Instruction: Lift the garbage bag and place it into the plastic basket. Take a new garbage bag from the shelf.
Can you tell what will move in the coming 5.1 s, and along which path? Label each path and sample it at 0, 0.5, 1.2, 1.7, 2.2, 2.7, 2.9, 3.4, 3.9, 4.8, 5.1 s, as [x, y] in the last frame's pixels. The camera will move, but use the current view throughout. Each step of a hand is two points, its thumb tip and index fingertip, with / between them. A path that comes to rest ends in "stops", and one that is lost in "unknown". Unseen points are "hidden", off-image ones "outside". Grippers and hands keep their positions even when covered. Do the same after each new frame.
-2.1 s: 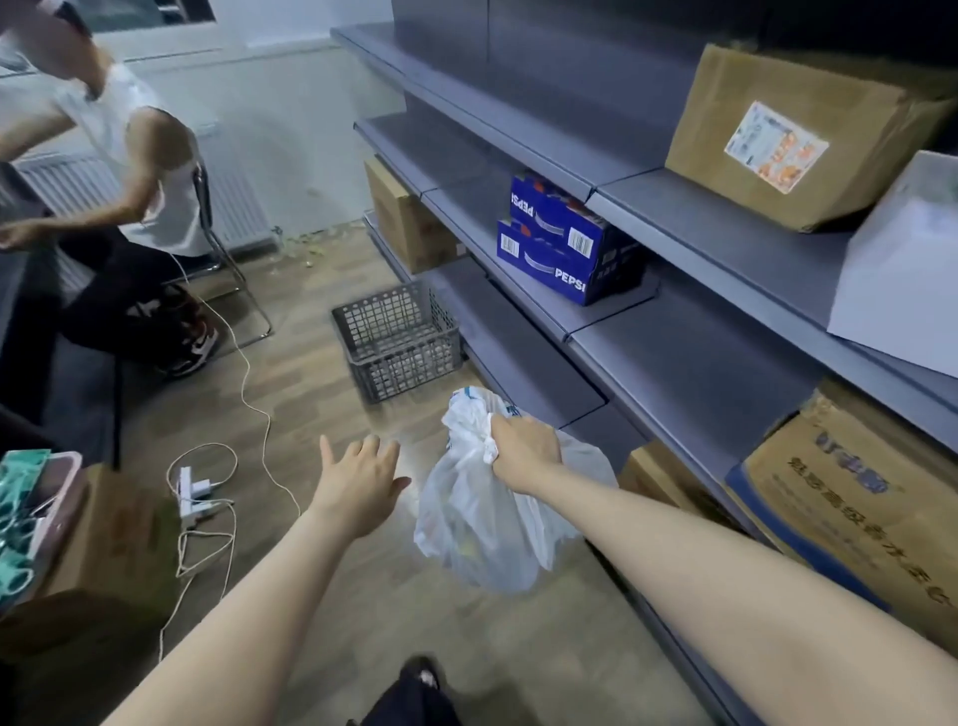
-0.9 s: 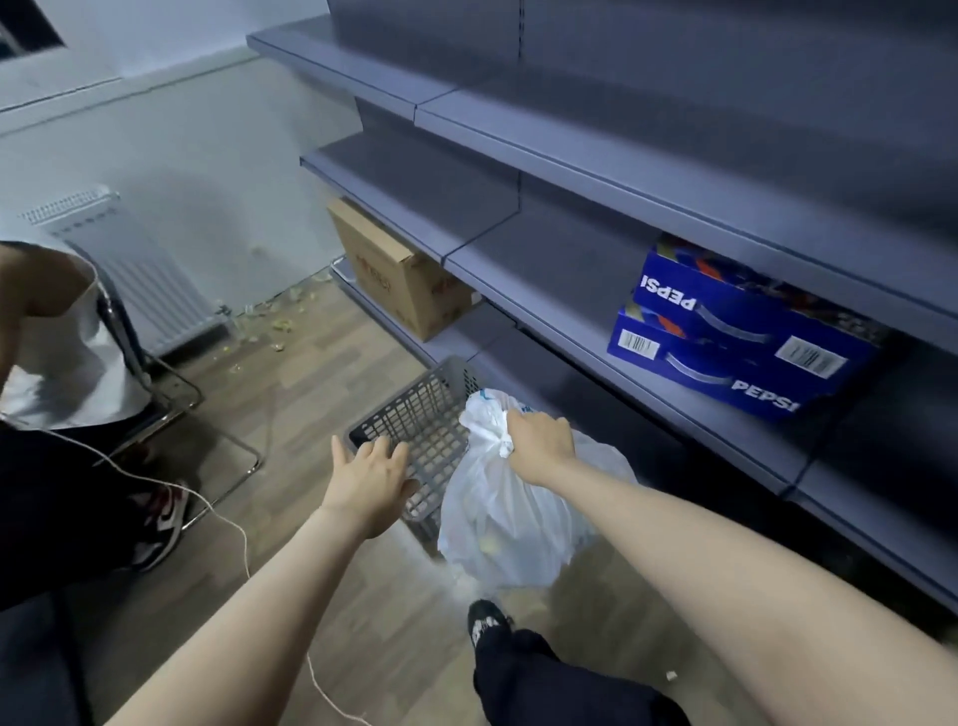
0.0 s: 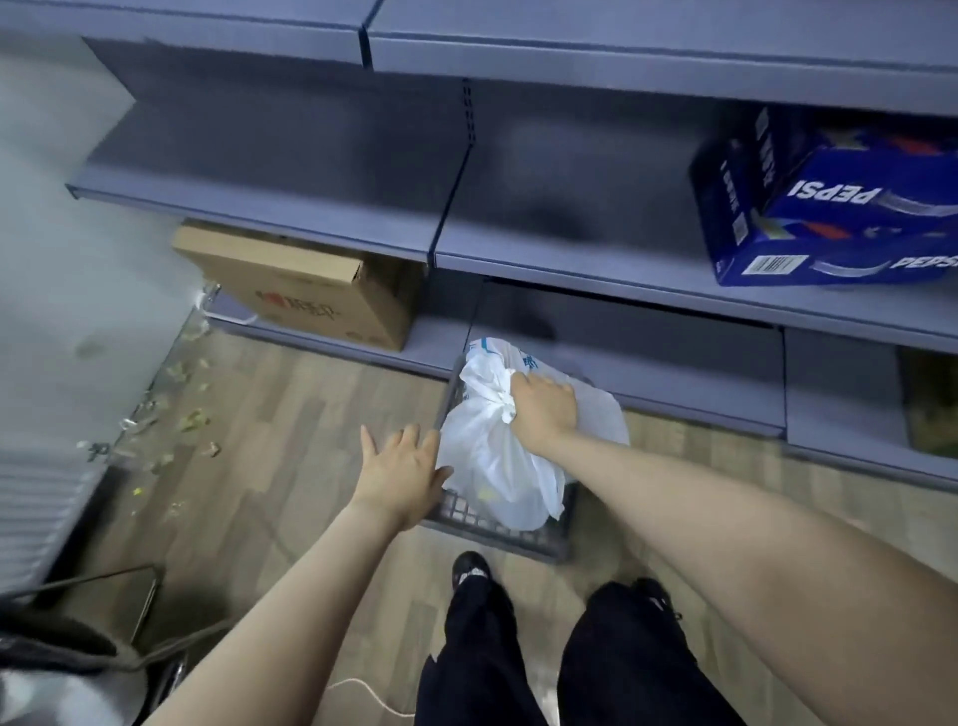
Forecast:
knotted white garbage bag with blue print: [509, 446] [457, 409] [508, 411] [503, 414] [508, 423] [526, 417] [526, 417] [526, 417] [526, 417] hidden hidden
left hand: [449, 463]/[432, 437] [411, 447]/[401, 427] [457, 438]/[450, 421] [476, 431]/[472, 415] [481, 440]/[479, 421] [505, 444]/[502, 426] [541, 444]/[538, 419] [640, 462]/[638, 434] [741, 506]/[741, 468] outside outside
right hand: [520, 408]/[519, 389] [476, 399]/[479, 386] [557, 412]/[558, 406] [534, 416]/[538, 413] [539, 421]/[543, 417] [575, 440]/[577, 432] [605, 453]/[608, 445] [720, 480]/[721, 484] [859, 575]/[857, 573] outside outside

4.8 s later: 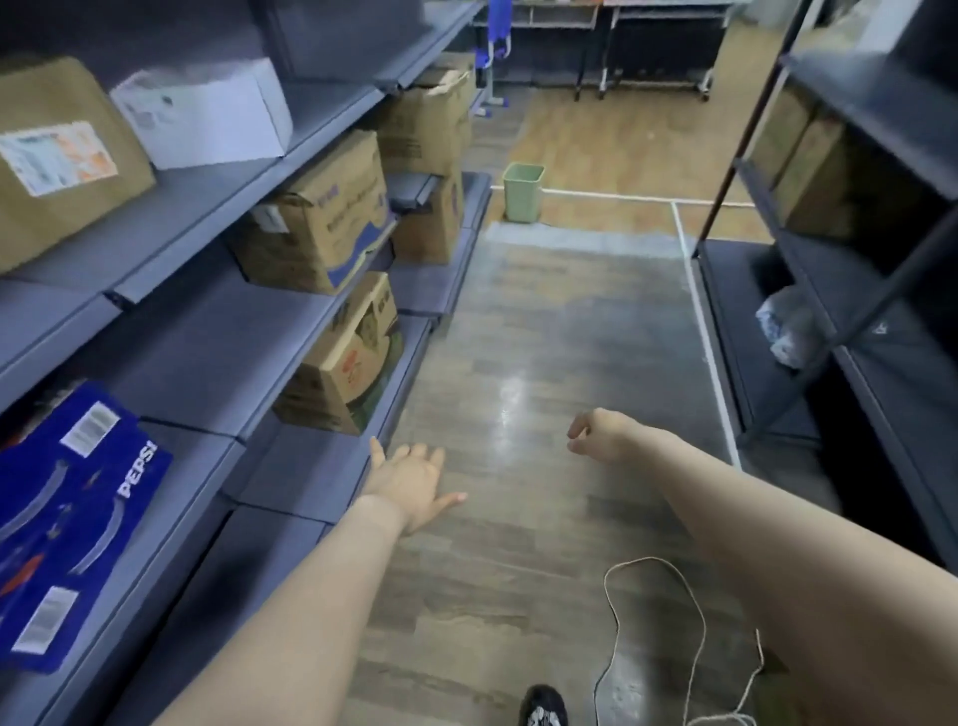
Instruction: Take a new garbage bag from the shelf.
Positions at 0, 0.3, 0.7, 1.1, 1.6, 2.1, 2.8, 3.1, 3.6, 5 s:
left hand: [465, 488]/[438, 446] [570, 407]/[542, 373] [649, 368]/[625, 335] [664, 310]/[647, 285] [626, 254]/[619, 239] [661, 228]/[654, 218] [680, 190]/[673, 185] [678, 165]/[673, 161] [693, 175]/[691, 172] [724, 235]/[734, 231]
right hand: [569, 442]/[572, 436] [654, 383]/[649, 373] [736, 365]/[733, 354] [746, 322]/[746, 316] [707, 259]/[712, 257] [729, 241]/[736, 238] [735, 198]/[742, 198] [737, 177]/[745, 179] [750, 183]/[757, 188] [743, 258]/[750, 266]

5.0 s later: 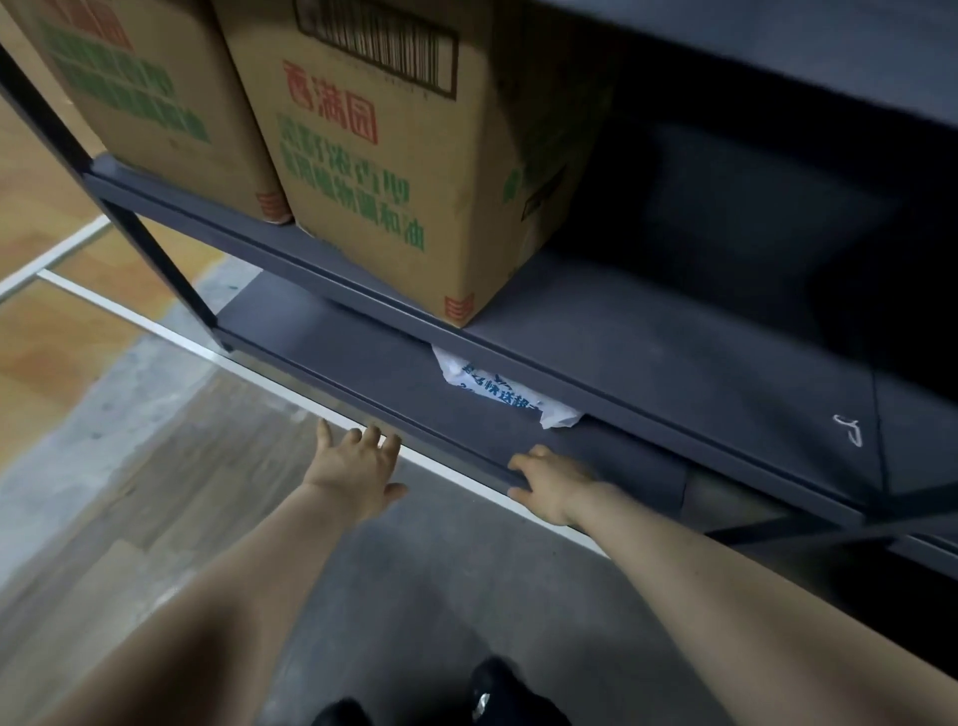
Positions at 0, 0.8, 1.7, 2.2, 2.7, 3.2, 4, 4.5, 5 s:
empty plain white plastic bag: hidden [509, 351] [509, 351] [509, 351] [504, 354] [491, 355] [423, 378] [408, 383] [368, 394]
left hand: [407, 480]/[390, 428] [418, 481]/[411, 449] [373, 476]/[364, 446] [376, 490]/[369, 459] [374, 477]/[367, 450] [371, 473]/[361, 447] [350, 472]/[337, 442] [331, 473]/[313, 447] [314, 483]/[295, 458]
right hand: [506, 486]/[511, 464] [496, 455]/[497, 417] [499, 408]/[504, 379] [530, 381]/[520, 352] [523, 381]/[515, 349] [519, 378]/[505, 349] [468, 397]/[437, 369] [476, 407]/[434, 387] [426, 396]/[384, 374]

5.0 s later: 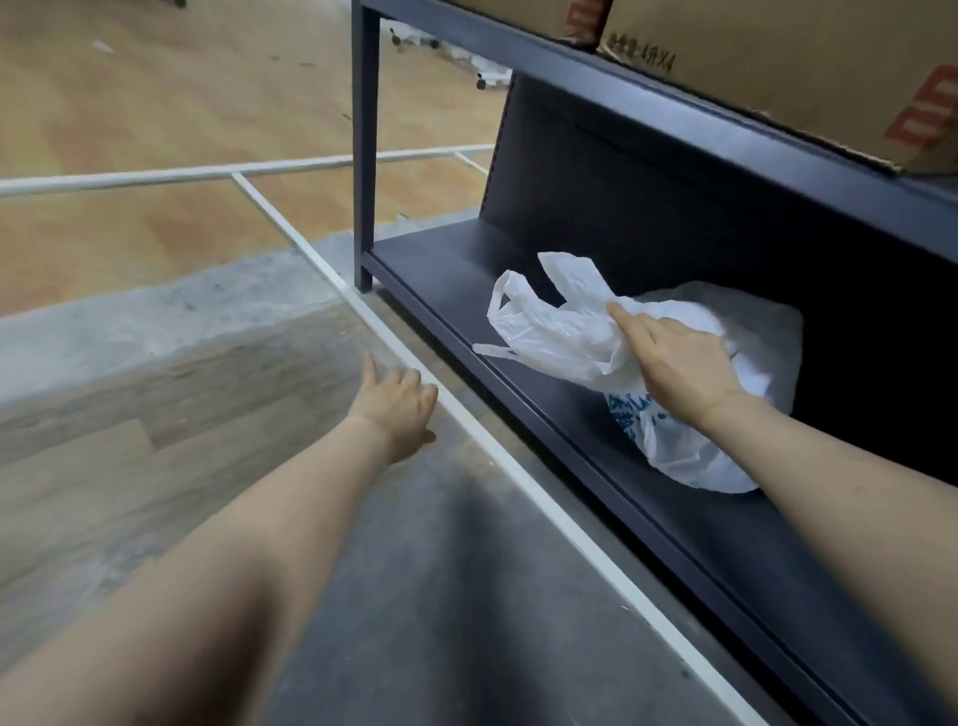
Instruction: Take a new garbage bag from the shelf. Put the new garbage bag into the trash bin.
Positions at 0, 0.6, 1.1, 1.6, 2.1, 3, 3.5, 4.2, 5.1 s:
empty plain white plastic bag: [569, 329] [684, 285] outside hidden hidden hidden hidden hidden hidden
left hand: [435, 427]/[422, 383] [353, 409]/[317, 364] outside unknown
right hand: [663, 360]/[617, 297] [799, 264]/[747, 255] outside unknown

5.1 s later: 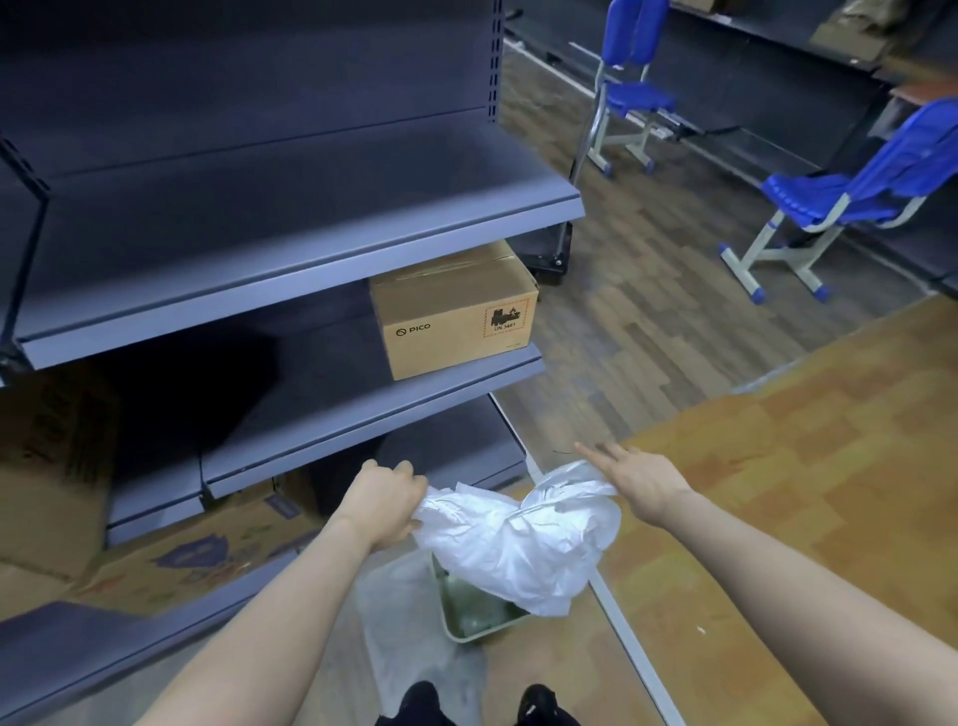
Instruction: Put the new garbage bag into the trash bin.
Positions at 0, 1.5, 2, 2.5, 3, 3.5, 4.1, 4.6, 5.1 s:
empty plain white plastic bag: [516, 536] [474, 490] [484, 539] [525, 567] [532, 566] [513, 527] [515, 552] [489, 546] [479, 533]
left hand: [420, 507]/[412, 477] [270, 479]/[280, 469] [261, 504]/[282, 494] [290, 542]/[301, 543] [517, 570]/[485, 475] [470, 495]/[469, 500] [510, 451]/[529, 478] [394, 484]/[393, 493] [420, 484]/[427, 479]
right hand: [636, 481]/[577, 432] [701, 484]/[686, 489] [712, 504]/[696, 494] [752, 499]/[736, 495] [596, 457]/[576, 458] [539, 491]/[575, 377] [536, 496]/[533, 454] [606, 494]/[603, 481] [583, 469]/[569, 492]

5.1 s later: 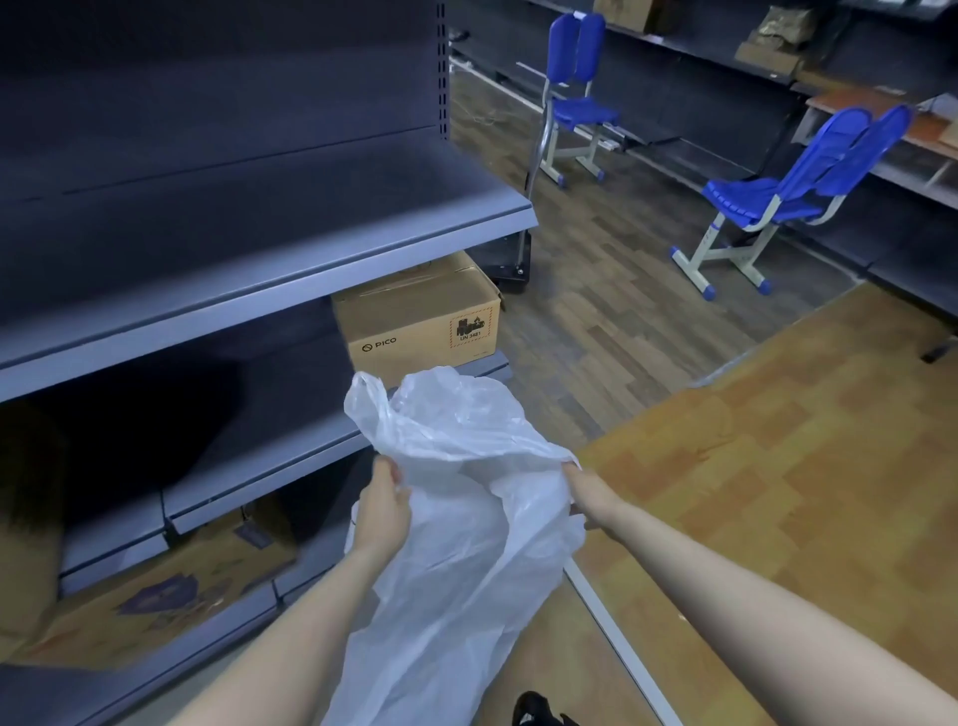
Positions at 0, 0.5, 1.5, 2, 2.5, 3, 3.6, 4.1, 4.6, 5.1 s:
empty plain white plastic bag: [457, 539] [479, 579] [473, 485] [415, 506] [415, 557] [437, 577] [433, 574] [444, 590] [443, 600] [453, 616]
left hand: [394, 496]/[401, 490] [495, 540]/[508, 504] [389, 509]/[430, 478] [397, 553]/[408, 545] [374, 648]/[395, 601] [383, 612]/[398, 585] [407, 597]/[430, 576] [415, 603]/[438, 586] [422, 626]/[447, 617] [433, 613]/[438, 610]
right hand: [554, 467]/[542, 490] [507, 455]/[474, 478] [563, 507]/[536, 494] [504, 538]/[486, 522] [480, 582]/[467, 554] [468, 584]/[469, 533] [472, 620]/[442, 606] [496, 570]/[478, 548] [470, 597]/[459, 588] [503, 560]/[484, 544]

